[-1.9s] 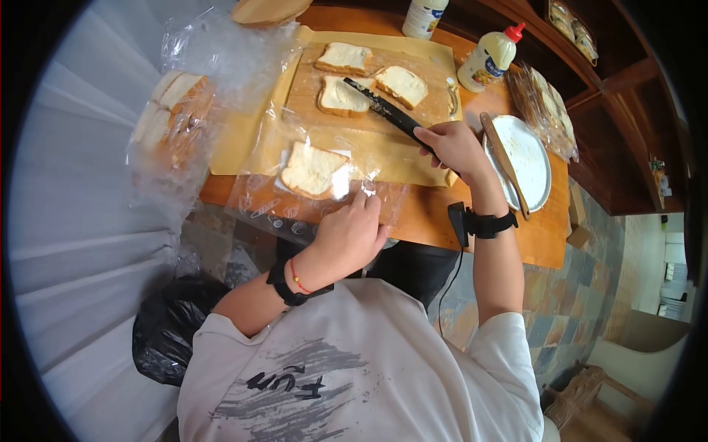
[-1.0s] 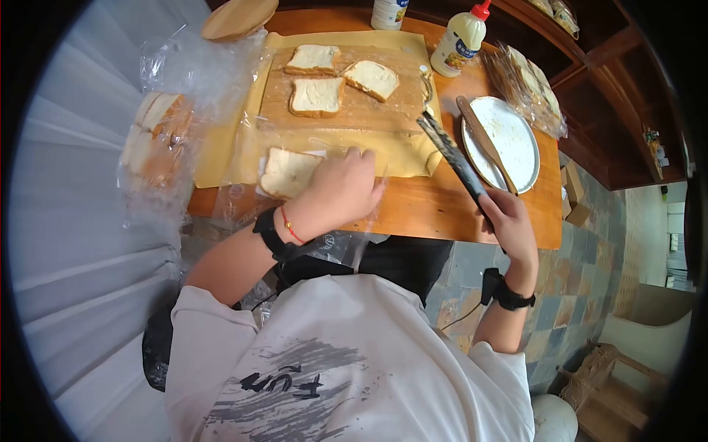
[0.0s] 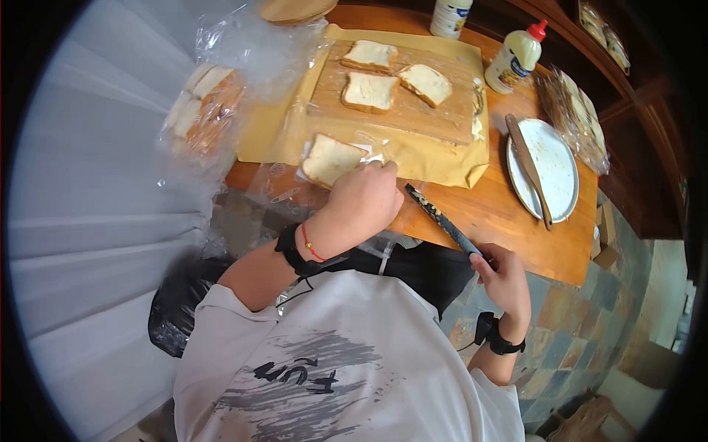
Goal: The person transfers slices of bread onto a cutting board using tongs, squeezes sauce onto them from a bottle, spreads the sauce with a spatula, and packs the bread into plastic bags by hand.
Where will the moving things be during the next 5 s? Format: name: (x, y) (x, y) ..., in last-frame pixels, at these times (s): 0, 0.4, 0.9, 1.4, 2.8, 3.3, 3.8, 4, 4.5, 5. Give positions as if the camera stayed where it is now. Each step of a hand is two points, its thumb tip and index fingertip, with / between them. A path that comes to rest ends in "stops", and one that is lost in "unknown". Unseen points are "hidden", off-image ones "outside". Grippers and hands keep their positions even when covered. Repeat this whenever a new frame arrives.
black tongs: (448, 225) (434, 220) (422, 214) (362, 169) (366, 176) (347, 162) (364, 179) (368, 183) (360, 181) (326, 161)
clear printed plastic bag: (315, 188) (312, 185) (311, 170) (303, 166) (332, 178) (309, 173) (317, 175) (319, 177) (308, 171) (317, 165)
bread slice with sauce: (331, 160) (331, 160) (331, 160) (332, 160) (313, 145) (309, 147) (315, 154) (312, 149) (305, 134) (299, 148)
left hand: (389, 188)/(381, 187) (390, 191)/(382, 187) (395, 195)/(389, 187) (384, 188)/(376, 176) (282, 142)/(275, 142) (387, 187)/(364, 174) (392, 217)/(377, 195) (383, 229)/(373, 208) (369, 218)/(356, 213) (348, 203)/(333, 191)
right hand: (472, 256)/(473, 256) (453, 241)/(457, 241) (428, 226)/(433, 224) (412, 210)/(414, 206) (391, 199)/(391, 212) (386, 197)/(386, 207) (391, 204)/(389, 216) (386, 199)/(382, 212) (374, 193)/(368, 204) (371, 205)/(367, 212)

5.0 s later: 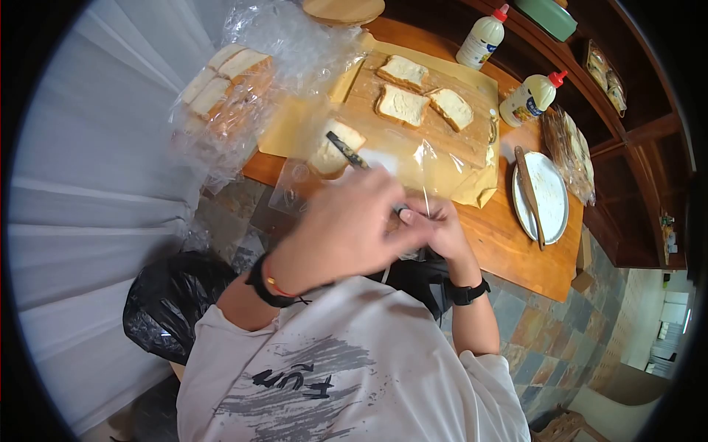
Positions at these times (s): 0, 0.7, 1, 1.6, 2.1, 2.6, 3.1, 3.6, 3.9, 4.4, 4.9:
black tongs: (363, 166) (393, 201) (408, 196) (417, 198) (408, 197) (410, 191) (413, 181) (401, 187) (409, 189) (452, 209) (494, 195)
clear printed plastic bag: (354, 168) (373, 189) (378, 179) (379, 180) (376, 186) (377, 181) (388, 175) (386, 189) (376, 190) (356, 174) (357, 170)
bread slice with sauce: (336, 148) (339, 166) (347, 157) (361, 166) (348, 167) (351, 157) (358, 136) (348, 148) (348, 147) (333, 130) (329, 127)
left hand: (403, 209)/(388, 195) (304, 107)/(319, 118) (296, 104)/(310, 112) (302, 109)/(322, 121) (313, 113)/(334, 123) (316, 118)/(337, 124) (348, 159)/(354, 149) (347, 149)/(351, 132) (344, 144)/(348, 131) (329, 127)/(323, 121) (321, 101)/(311, 101)
right hand: (402, 213)/(396, 219) (416, 225)/(410, 226) (436, 225)/(430, 216) (443, 224)/(440, 217) (432, 224)/(429, 213) (432, 216)/(430, 214) (430, 209)/(426, 216) (421, 214)/(415, 213) (428, 216)/(422, 215) (466, 229)/(461, 234) (501, 212)/(493, 223)

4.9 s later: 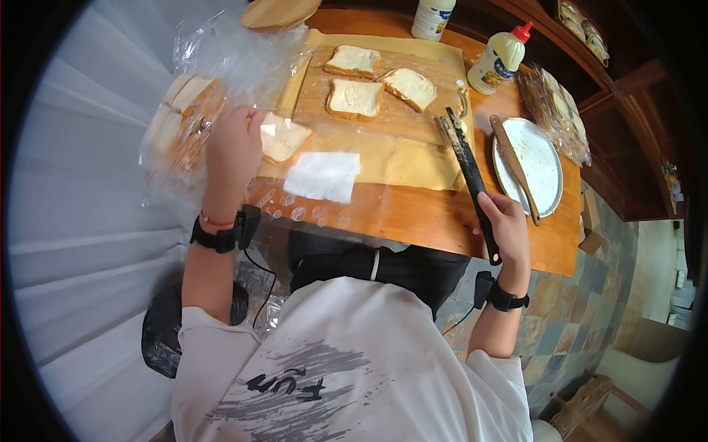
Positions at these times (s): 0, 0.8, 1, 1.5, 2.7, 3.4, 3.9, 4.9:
black tongs: (470, 175) (448, 133) (450, 133) (472, 155) (433, 234) (372, 218) (375, 234) (374, 221)
clear printed plastic bag: (315, 177) (307, 175) (307, 175) (306, 179) (280, 174) (262, 185) (273, 182) (277, 189)
bread slice with sauce: (410, 88) (410, 88) (409, 84) (435, 96) (380, 189) (324, 188) (288, 189) (263, 169)
left hand: (263, 116)/(256, 117) (375, 191)/(364, 177) (372, 191)/(361, 176) (370, 189)/(358, 179) (340, 162)/(329, 161) (340, 176)/(330, 171) (346, 191)/(339, 186) (349, 199)/(338, 196)
right hand: (480, 193)/(474, 206) (453, 140)/(448, 150) (454, 139)/(448, 146) (480, 174)/(469, 175) (452, 263)/(444, 263) (381, 229)/(375, 235) (378, 240)/(379, 251) (351, 204)/(344, 212)

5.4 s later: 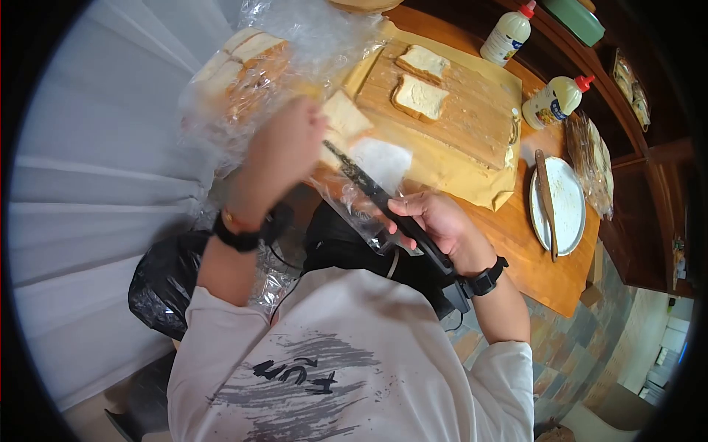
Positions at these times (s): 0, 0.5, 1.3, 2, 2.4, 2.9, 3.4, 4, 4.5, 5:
black tongs: (385, 203) (373, 214) (387, 219) (382, 219) (407, 223) (425, 197) (412, 173) (462, 194) (505, 207) (480, 173)
clear printed plastic bag: (365, 177) (359, 177) (363, 178) (363, 179) (366, 178) (368, 178) (365, 168) (368, 169) (363, 160) (361, 157)
bread slice with sauce: (331, 154) (311, 157) (326, 170) (323, 168) (331, 168) (335, 162) stops
left hand: (323, 123)/(313, 118) (308, 125)/(297, 122) (303, 147)/(287, 150) (308, 155)/(298, 146) (307, 154)/(298, 141) (306, 142)/(300, 136) (315, 129)/(311, 121) (372, 158)/(360, 153) (414, 199)/(406, 178) (409, 202)/(398, 181)
right hand: (391, 202)/(380, 213) (373, 212)/(366, 222) (391, 229)/(393, 244) (387, 229)/(385, 244) (416, 236)/(411, 247) (434, 212)/(432, 225) (415, 184)/(415, 200) (472, 215)/(468, 226) (509, 232)/(503, 222) (493, 193)/(490, 191)

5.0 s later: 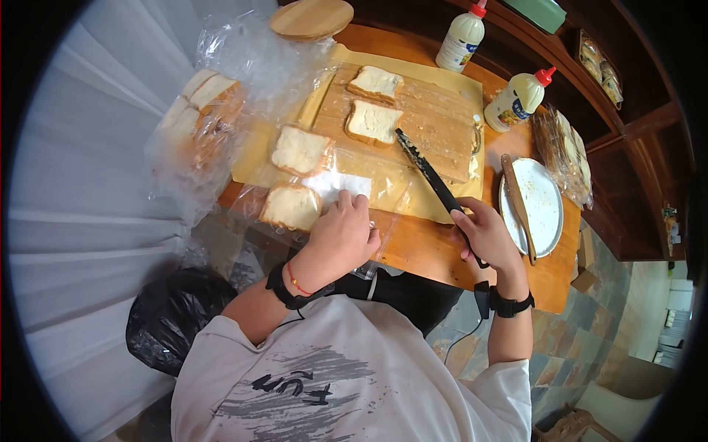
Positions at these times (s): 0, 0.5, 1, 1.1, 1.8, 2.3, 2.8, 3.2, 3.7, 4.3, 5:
black tongs: (441, 191) (417, 162) (459, 201) (466, 214) (411, 254) (389, 232) (411, 228) (430, 225) (466, 188) (419, 126) (429, 114)
clear printed plastic bag: (319, 193) (321, 194) (322, 191) (323, 192) (325, 181) (319, 188) (320, 187) (318, 188) (318, 187) (305, 185) (305, 186)
bread slice with sauce: (374, 123) (372, 121) (414, 140) (422, 152) (373, 198) (356, 168) (360, 175) stops
bread slice with sauce: (376, 84) (376, 84) (376, 84) (376, 84) (376, 84) (376, 84) (376, 84) (376, 84) (376, 84) (373, 82) (386, 64)
left hand: (372, 232)/(358, 212) (369, 232)/(360, 221) (361, 218)/(352, 220) (359, 214)/(349, 218) (352, 201)/(342, 205) (361, 210)/(354, 211) (360, 208)/(351, 210) (361, 209)/(352, 211) (364, 212)/(355, 215) (356, 210)/(349, 211) (354, 217)/(347, 217)
right hand: (455, 211)/(455, 207) (433, 179)/(428, 187) (477, 233)/(462, 230) (481, 247)/(466, 242) (429, 275)/(420, 284) (398, 254)/(385, 251) (427, 254)/(428, 249) (455, 251)/(460, 246) (484, 226)/(484, 229) (426, 138)/(435, 159) (442, 134)/(437, 147)

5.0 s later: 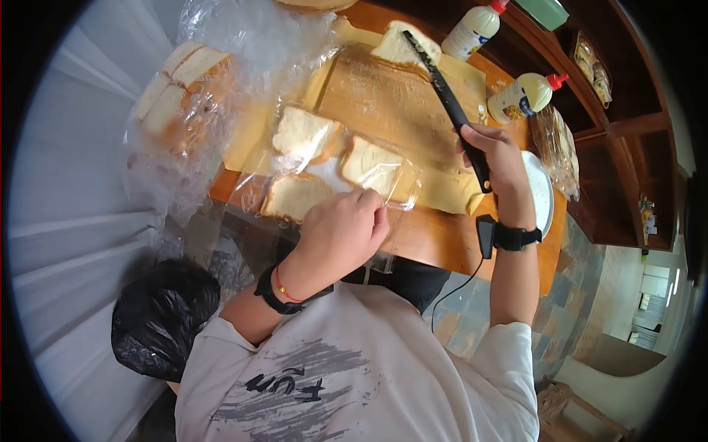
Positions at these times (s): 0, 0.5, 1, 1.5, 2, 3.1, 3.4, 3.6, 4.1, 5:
black tongs: (451, 106) (475, 241) (448, 269) (423, 270) (411, 269) (440, 260) stops
clear printed plastic bag: (321, 177) (336, 185) (339, 191) (337, 192) (334, 194) (340, 193) (343, 193) stops
bread slice with sauce: (406, 48) (453, 196) (429, 231) (404, 233) (383, 222) (389, 223) (389, 223) (389, 223) (395, 231) (390, 229)
left hand: (377, 212)/(369, 211) (390, 243)/(371, 237) (380, 236)/(370, 235) (379, 219)/(368, 222) (384, 236)/(377, 238) (382, 233)/(372, 235) stops
right hand: (464, 128)/(456, 140) (484, 273)/(476, 275) (458, 296)/(449, 294) (433, 295)/(427, 299) (423, 286)/(421, 296) (466, 276)/(467, 273) (462, 273)/(468, 278) (457, 271)/(471, 274) (476, 254)/(488, 278) (472, 256)/(478, 278)

